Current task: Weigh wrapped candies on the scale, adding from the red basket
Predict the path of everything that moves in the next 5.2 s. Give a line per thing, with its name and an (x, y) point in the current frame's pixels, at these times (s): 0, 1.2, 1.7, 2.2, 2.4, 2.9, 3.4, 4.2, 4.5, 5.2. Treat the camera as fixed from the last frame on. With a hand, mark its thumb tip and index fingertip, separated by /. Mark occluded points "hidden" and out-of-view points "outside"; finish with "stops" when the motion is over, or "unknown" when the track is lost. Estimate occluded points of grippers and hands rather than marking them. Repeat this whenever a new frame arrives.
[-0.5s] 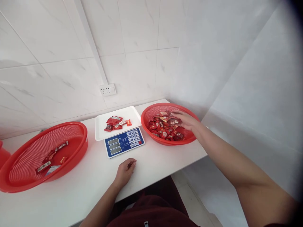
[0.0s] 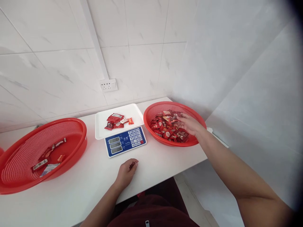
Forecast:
small orange-red wrapped candy: hidden (168, 122) (140, 157) (134, 161) (132, 163) (134, 156) (133, 157) (135, 155) stops
small red plastic basket: hidden hidden outside outside outside outside (37, 141) (48, 146) stops
dark red wrapped candy: (109, 126) (109, 126) (109, 126) (109, 126) (109, 126) (109, 126) (109, 126) (111, 126) (105, 125) (38, 160)
left hand: (137, 164)/(138, 163) (137, 163)/(139, 164) (135, 153)/(135, 160) (131, 156)/(128, 167) (129, 156)/(127, 170) (96, 148)/(98, 148) (63, 154)/(56, 157) (114, 129)/(114, 123) (106, 127)/(110, 123) (117, 130)/(121, 126)
right hand: (175, 117)/(176, 115) (169, 123)/(172, 128) (139, 156)/(142, 164) (130, 162)/(134, 169) (130, 161)/(134, 170) (135, 155)/(136, 163) (135, 157)/(135, 164) (136, 155)/(135, 161) stops

